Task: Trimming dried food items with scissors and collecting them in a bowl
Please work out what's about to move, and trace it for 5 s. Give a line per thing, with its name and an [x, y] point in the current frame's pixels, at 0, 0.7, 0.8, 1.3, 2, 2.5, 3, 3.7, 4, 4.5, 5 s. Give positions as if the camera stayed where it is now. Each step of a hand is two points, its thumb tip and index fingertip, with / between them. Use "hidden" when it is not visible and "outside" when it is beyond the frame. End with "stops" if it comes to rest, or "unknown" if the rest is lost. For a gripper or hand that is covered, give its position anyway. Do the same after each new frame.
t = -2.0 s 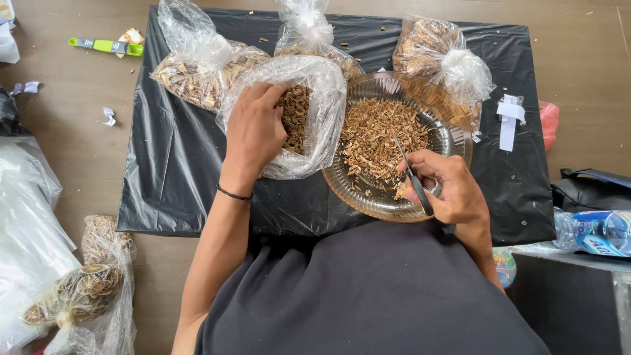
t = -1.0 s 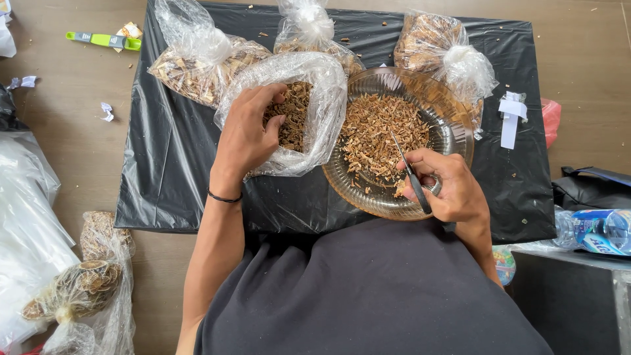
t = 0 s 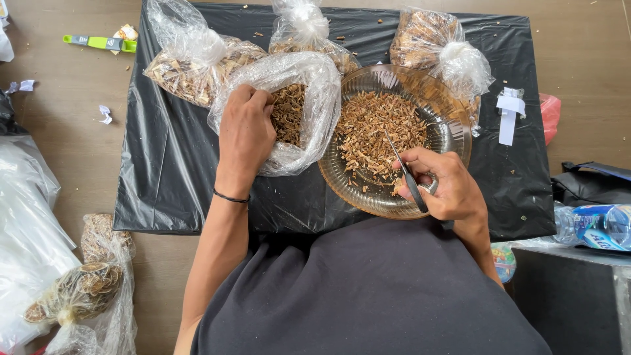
black-handled scissors: [407, 177] [417, 182] [419, 185] [409, 175] [402, 171] stops
pinch of dried brown herb pieces: hidden [370, 141] [383, 149] [383, 145] [381, 145] [384, 147] [379, 146] stops
left hand: [265, 104]/[273, 104] [360, 143]/[369, 144] [373, 149]/[382, 149] [374, 146]/[381, 147] [375, 146]/[379, 149] [377, 146]/[381, 152] [374, 146]/[372, 152] stops
right hand: [398, 187]/[395, 167] [405, 196]/[400, 170] [408, 197]/[404, 176] [401, 190]/[401, 171] [397, 186]/[397, 171] [397, 185]/[396, 169] [407, 187]/[394, 168] [401, 187]/[393, 170] stops

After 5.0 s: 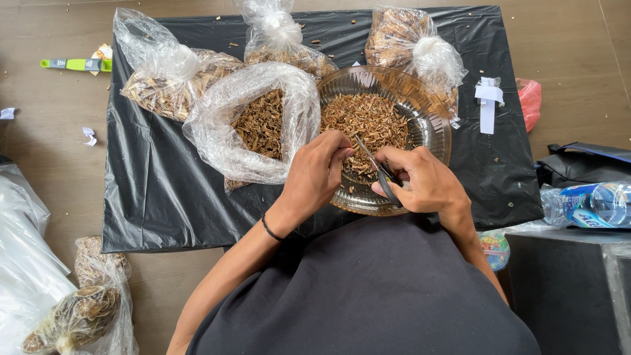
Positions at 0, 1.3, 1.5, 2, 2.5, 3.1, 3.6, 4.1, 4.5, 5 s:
left hand: [348, 146]/[348, 155] [348, 148]/[357, 157] [349, 148]/[355, 156] [349, 151]/[360, 160] [347, 150]/[355, 157] [348, 149]/[354, 156] [348, 148]/[357, 155] [348, 149]/[357, 157] stops

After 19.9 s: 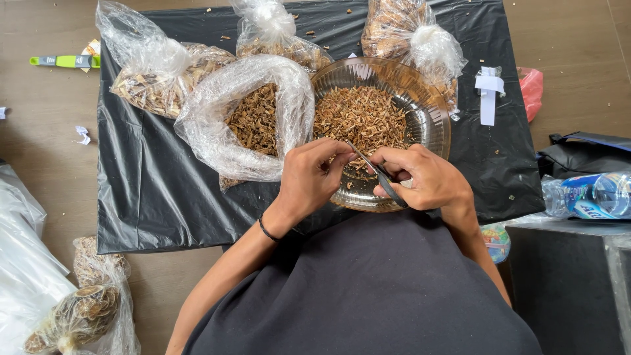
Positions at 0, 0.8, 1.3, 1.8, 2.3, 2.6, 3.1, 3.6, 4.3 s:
left hand: [346, 150]/[354, 158] [347, 150]/[355, 159] [349, 148]/[355, 154] [348, 149]/[355, 156] [349, 149]/[355, 155] [349, 149]/[351, 154] [351, 161]/[358, 152] [245, 148]/[239, 114] [215, 167]/[233, 140]
right hand: [375, 192]/[371, 175] [374, 190]/[372, 175] [374, 186]/[370, 171] [375, 191]/[372, 172] [375, 190]/[374, 172] [375, 187]/[374, 167] [378, 188]/[376, 165] [376, 188]/[373, 162] [375, 185]/[371, 162]

